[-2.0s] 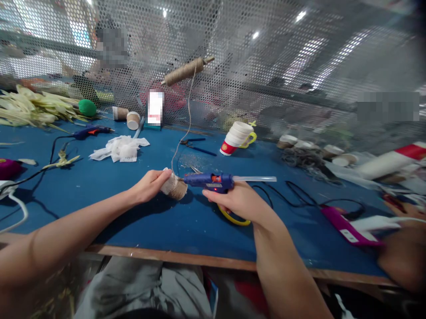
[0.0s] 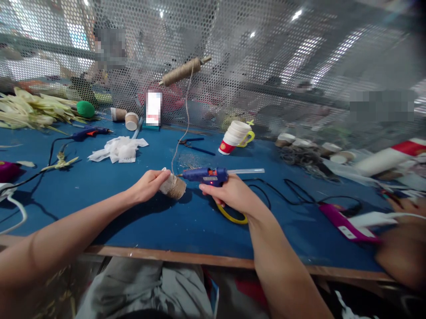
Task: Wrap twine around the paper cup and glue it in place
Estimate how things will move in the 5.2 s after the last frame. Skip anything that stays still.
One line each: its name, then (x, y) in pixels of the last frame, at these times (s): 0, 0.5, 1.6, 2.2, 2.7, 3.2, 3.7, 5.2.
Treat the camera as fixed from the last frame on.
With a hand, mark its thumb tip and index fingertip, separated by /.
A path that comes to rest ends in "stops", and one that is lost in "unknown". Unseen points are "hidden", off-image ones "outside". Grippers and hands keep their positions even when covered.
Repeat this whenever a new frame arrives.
twine-wrapped paper cup: (174, 186) (174, 184) (177, 189) (176, 188) (178, 193) (181, 193) (181, 192) (171, 176)
blue hot glue gun: (210, 176) (219, 157) (212, 163) stops
strand of jute twine: (182, 137) (182, 137) (182, 137) (197, 139) (196, 141) (192, 140) (189, 139) (185, 133)
left hand: (170, 171)/(168, 186) (170, 169)/(173, 184) (172, 171)/(175, 187) (173, 171)/(175, 184) (177, 176)/(178, 189) (177, 178)/(179, 191) (175, 181)/(173, 194) (167, 162)/(175, 168)
right hand: (201, 187)/(208, 194) (212, 159)/(214, 165) (182, 164)/(180, 171) (190, 160)/(191, 165) (187, 161)/(188, 166) (184, 163)/(186, 170) (181, 166)/(182, 173) (177, 179)/(179, 161)

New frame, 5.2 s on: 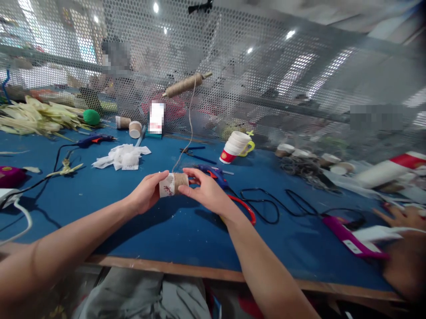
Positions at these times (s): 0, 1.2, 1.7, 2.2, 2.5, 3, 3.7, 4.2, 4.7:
twine-wrapped paper cup: (174, 184) (176, 188) (183, 208) (178, 198) (176, 193) (173, 189) stops
blue hot glue gun: (214, 174) (214, 174) (214, 174) (213, 172) (212, 170) (214, 174) (205, 187) (203, 190) (203, 190)
strand of jute twine: (188, 144) (186, 143) (178, 143) stops
left hand: (170, 171)/(178, 177) (179, 193)/(181, 188) (183, 195)/(180, 207) (179, 188)/(179, 199) (175, 183)/(176, 194) (172, 176)/(173, 187) stops
right hand: (180, 188)/(182, 170) (182, 191)/(177, 178) (174, 186)/(171, 183) (216, 176)/(218, 178) (216, 176)/(216, 177) (203, 184)/(203, 183) (198, 196)/(199, 198) (199, 198)/(197, 196) (199, 198)/(197, 195)

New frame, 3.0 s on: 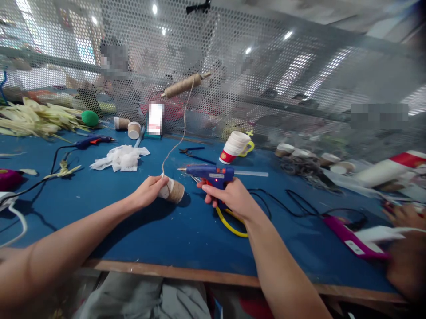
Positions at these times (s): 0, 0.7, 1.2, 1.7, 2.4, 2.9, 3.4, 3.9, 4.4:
blue hot glue gun: (213, 175) (204, 188) (203, 192) (202, 192) (206, 189) stops
right hand: (202, 186)/(202, 184) (198, 197)/(198, 200) (198, 200)/(196, 197) (198, 200)/(196, 196) (201, 198)/(203, 201) (201, 197)/(206, 203) (202, 194)/(204, 197) (202, 193)/(205, 195) (203, 197)/(205, 201)

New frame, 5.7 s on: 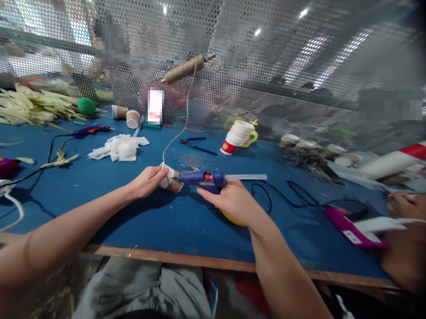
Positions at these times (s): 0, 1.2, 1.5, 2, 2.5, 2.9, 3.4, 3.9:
twine-wrapped paper cup: (171, 180) (172, 180) (172, 180) (172, 181) (173, 182) (176, 183) (180, 192) (180, 193)
blue hot glue gun: (207, 180) (208, 177) (208, 175) (206, 172) (219, 158) (212, 159) (209, 157) (209, 157)
strand of jute twine: (180, 134) (181, 134) (183, 134) (182, 134) (180, 132) (180, 131) (176, 130) (202, 139)
left hand: (170, 168)/(171, 178) (169, 170)/(170, 179) (169, 170)/(169, 181) (170, 170)/(169, 182) (170, 170)/(167, 184) (172, 174)/(171, 187) (176, 181)/(171, 194) (177, 180)/(179, 188)
right hand: (201, 188)/(204, 194) (202, 185)/(205, 190) (202, 183)/(207, 189) (200, 180)/(205, 187) (212, 163)/(216, 165) (210, 158)/(217, 167) (167, 164)/(164, 166) (188, 163)/(191, 168)

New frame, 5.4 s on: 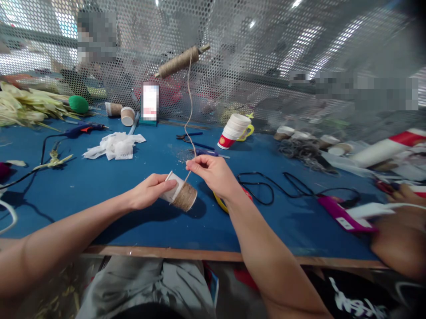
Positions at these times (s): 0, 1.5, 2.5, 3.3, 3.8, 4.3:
twine-wrapped paper cup: (180, 193) (182, 191) (181, 189) (177, 173) (175, 180) (174, 192)
strand of jute twine: (188, 136) (184, 133) (184, 132) (179, 125) (179, 127) (177, 129)
left hand: (177, 182)/(180, 192) (175, 185)/(177, 196) (177, 182)/(181, 188) (173, 175)/(181, 171) (176, 181)/(178, 178) (179, 177)/(175, 191)
right hand: (185, 162)/(187, 169) (179, 169)/(183, 178) (179, 167)/(183, 176) (183, 179)/(183, 163) (185, 163)/(178, 165) (176, 168)/(170, 174)

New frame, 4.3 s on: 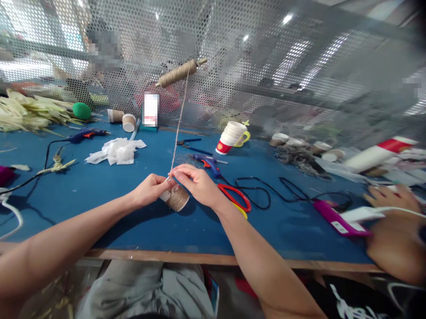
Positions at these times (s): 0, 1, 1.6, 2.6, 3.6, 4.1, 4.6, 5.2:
twine-wrapped paper cup: (174, 196) (179, 205) (175, 192) (172, 182) stops
blue hot glue gun: (208, 163) (208, 163) (208, 163) (212, 160) (202, 180) (202, 182) (204, 179) (205, 179)
strand of jute twine: (177, 136) (168, 137) (202, 138) (165, 138) stops
spool of jute twine: (178, 74) (176, 63) (178, 76) stops
left hand: (179, 181)/(175, 195) (183, 190)/(184, 203) (177, 178)/(178, 191) (170, 173)/(171, 182) (169, 170)/(172, 178) (169, 169)/(172, 178) (169, 172)/(170, 181) (170, 174)/(171, 183)
right hand: (176, 173)/(170, 179) (177, 171)/(169, 174) (209, 153)/(210, 147) (204, 173)/(203, 173) (197, 188)/(201, 193) (197, 190)/(201, 195) (199, 187)/(204, 193) (199, 188)/(205, 193)

